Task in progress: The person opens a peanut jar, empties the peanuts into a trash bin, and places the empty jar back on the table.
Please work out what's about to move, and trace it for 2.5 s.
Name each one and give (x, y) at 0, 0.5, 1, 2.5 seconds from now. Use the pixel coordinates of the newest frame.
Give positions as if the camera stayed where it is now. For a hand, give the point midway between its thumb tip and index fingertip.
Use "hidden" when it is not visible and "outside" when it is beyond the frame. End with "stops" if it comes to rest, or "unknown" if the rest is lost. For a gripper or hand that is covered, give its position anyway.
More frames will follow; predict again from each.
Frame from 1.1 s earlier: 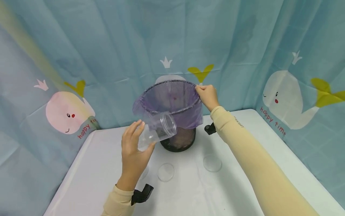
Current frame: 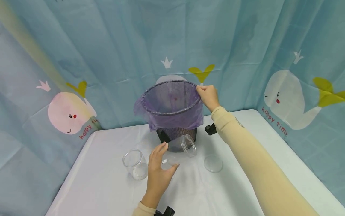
clear plastic jar: (177, 151) (180, 155) (186, 157) (189, 158)
left hand: (169, 157) (176, 161) (182, 163) (187, 165)

